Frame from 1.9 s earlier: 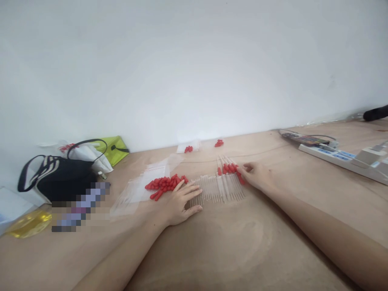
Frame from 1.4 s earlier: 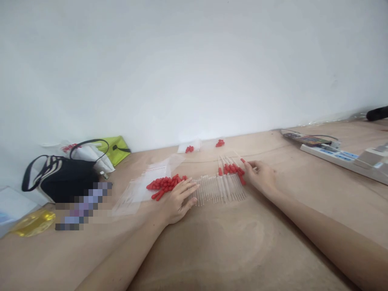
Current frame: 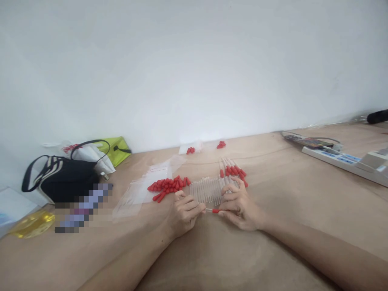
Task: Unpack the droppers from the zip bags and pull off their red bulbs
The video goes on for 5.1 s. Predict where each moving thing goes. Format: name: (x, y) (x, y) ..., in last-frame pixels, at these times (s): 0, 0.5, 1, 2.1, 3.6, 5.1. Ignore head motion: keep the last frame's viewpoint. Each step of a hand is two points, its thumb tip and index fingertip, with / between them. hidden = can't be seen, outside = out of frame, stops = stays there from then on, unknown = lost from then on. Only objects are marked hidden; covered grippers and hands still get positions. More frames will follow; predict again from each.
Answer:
clear dropper tube: (207, 210) (189, 183) (192, 198) hidden hidden hidden
red rubber bulb: (216, 211) (247, 166) (257, 177) hidden hidden hidden
clear dropper tube: hidden hidden hidden (234, 163) (207, 207) (192, 195)
red rubber bulb: hidden hidden hidden (239, 170) (216, 208) (249, 176)
left hand: (203, 207)/(205, 211) (182, 191)/(187, 181) (192, 196)/(195, 188) (195, 213)/(194, 192) (204, 205)/(204, 209) (199, 211)/(196, 193)
right hand: (220, 213)/(219, 219) (247, 167)/(244, 167) (247, 179)/(253, 181) (236, 167)/(238, 175) (222, 209)/(221, 211) (250, 176)/(252, 178)

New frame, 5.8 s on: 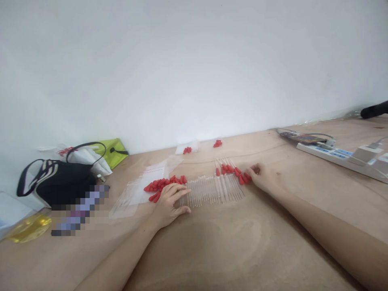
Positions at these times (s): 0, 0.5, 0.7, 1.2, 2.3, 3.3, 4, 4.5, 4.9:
clear dropper tube: hidden (229, 162) (226, 159) (202, 203) (184, 186) (186, 193) hidden hidden hidden
red rubber bulb: hidden (233, 169) (231, 164) (214, 202) (232, 171) (244, 174) hidden hidden hidden
clear dropper tube: hidden hidden hidden hidden hidden hidden (220, 162) (215, 168) (205, 203)
red rubber bulb: hidden hidden hidden hidden hidden hidden (225, 167) (224, 169) (214, 202)
left hand: (191, 210)/(191, 192) (187, 200)/(190, 192) (187, 200)/(190, 191) (196, 202)/(200, 197) (176, 194)/(182, 186) (190, 210)/(189, 190) (185, 204)/(185, 189) (186, 201)/(188, 186) (200, 204)/(204, 200)
right hand: (249, 169)/(250, 173) (231, 167)/(233, 172) (234, 164)/(235, 167) (222, 201)/(217, 202) (236, 179)/(229, 174) (241, 174)/(247, 179) (222, 166)/(226, 168) (225, 172)/(227, 174) (218, 203)/(212, 200)

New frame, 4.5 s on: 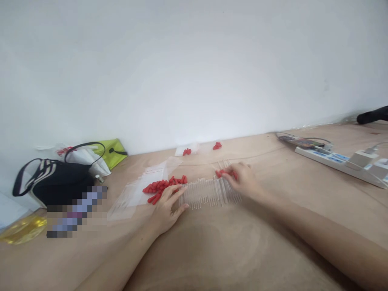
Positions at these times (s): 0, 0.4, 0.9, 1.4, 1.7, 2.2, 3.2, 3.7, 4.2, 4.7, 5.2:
clear dropper tube: (214, 170) (204, 205) (204, 210) (205, 211) (187, 197) (182, 186) (187, 195) hidden hidden hidden hidden
red rubber bulb: (223, 171) (213, 204) (212, 210) (215, 211) (227, 197) (248, 170) (250, 175) hidden hidden hidden hidden
clear dropper tube: hidden hidden hidden hidden hidden hidden hidden (230, 165) (224, 156) (201, 201) (202, 204)
red rubber bulb: hidden hidden hidden hidden hidden hidden hidden hidden (232, 164) (212, 199) (210, 204)
left hand: (185, 203)/(188, 188) (200, 206)/(203, 202) (199, 208)/(200, 211) (198, 208)/(200, 213) (183, 200)/(187, 202) (176, 190)/(181, 183) (193, 213)/(189, 191) (192, 212)/(187, 188) (192, 205)/(188, 184) (198, 203)/(202, 198) (196, 202)/(198, 205)
right hand: (224, 174)/(226, 177) (218, 206)/(211, 203) (215, 212)/(215, 212) (218, 212)/(220, 215) (227, 200)/(226, 202) (249, 173)/(251, 171) (250, 174)/(252, 174) (235, 174)/(238, 178) (232, 164)/(233, 167) (213, 201)/(211, 199) (213, 204)/(214, 205)

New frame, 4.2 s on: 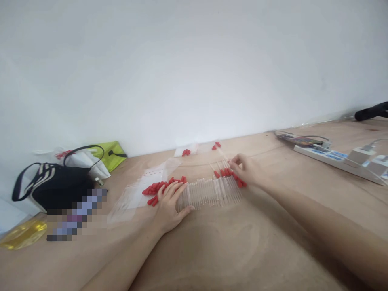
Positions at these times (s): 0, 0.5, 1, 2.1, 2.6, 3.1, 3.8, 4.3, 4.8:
clear dropper tube: (224, 156) (201, 202) (202, 205) (185, 194) hidden hidden hidden hidden hidden
red rubber bulb: (232, 164) (212, 200) (210, 205) (241, 172) (246, 172) hidden hidden hidden hidden
clear dropper tube: hidden hidden hidden hidden (225, 164) (225, 164) (220, 160) (206, 207) (206, 210)
red rubber bulb: hidden hidden hidden hidden (230, 172) (230, 172) (228, 166) (217, 207) (215, 210)
left hand: (192, 206)/(188, 185) (198, 203)/(202, 198) (196, 203)/(198, 206) (188, 203)/(187, 194) (192, 217)/(188, 192) (191, 215)/(189, 191) (189, 204)/(188, 188) (200, 208)/(203, 208) (198, 208)/(200, 213)
right hand: (232, 164)/(232, 167) (213, 202)/(211, 200) (213, 205)/(214, 206) (239, 174)/(244, 178) (242, 166)/(243, 172) (229, 174)/(236, 179) (227, 167)/(227, 170) (213, 208)/(212, 205) (215, 212)/(222, 212)

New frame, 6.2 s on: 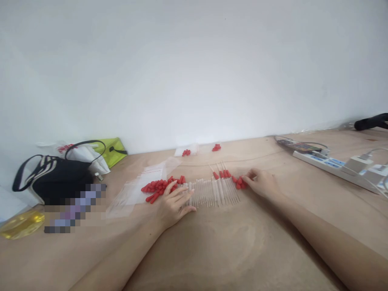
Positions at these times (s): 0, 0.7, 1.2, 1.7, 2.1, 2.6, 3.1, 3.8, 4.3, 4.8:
clear dropper tube: (224, 167) (224, 167) (225, 164) (204, 199) (201, 205) (203, 207) (187, 184) (197, 191) hidden hidden
red rubber bulb: (229, 174) (229, 174) (229, 170) (216, 197) (210, 204) (212, 206) (245, 170) (245, 180) hidden hidden
left hand: (196, 207)/(196, 193) (193, 212)/(196, 197) (193, 215)/(197, 194) (196, 205)/(200, 193) (197, 204)/(198, 208) (193, 204)/(195, 209) (184, 189)/(190, 179) (202, 205)/(200, 187) (199, 209)/(203, 195) (198, 207)/(201, 188)
right hand: (244, 177)/(248, 182) (234, 170)/(235, 176) (227, 170)/(231, 178) (221, 198)/(214, 197) (215, 203)/(212, 204) (220, 204)/(217, 207) (248, 170)/(246, 169) (244, 177)/(246, 182) (236, 171)/(236, 176) (226, 176)/(230, 180)

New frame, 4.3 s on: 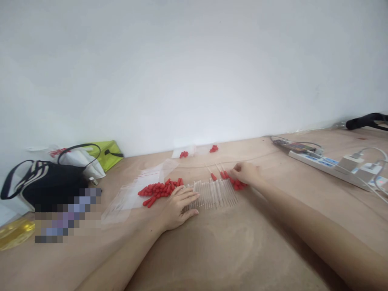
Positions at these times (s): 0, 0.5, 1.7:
dropper with red bulb: (224, 171) (225, 172) (208, 209)
left hand: (197, 212)/(202, 198) (197, 210)/(199, 191) (200, 208)/(201, 210)
right hand: (234, 172)/(235, 177) (224, 178)/(229, 181) (218, 206)/(219, 208)

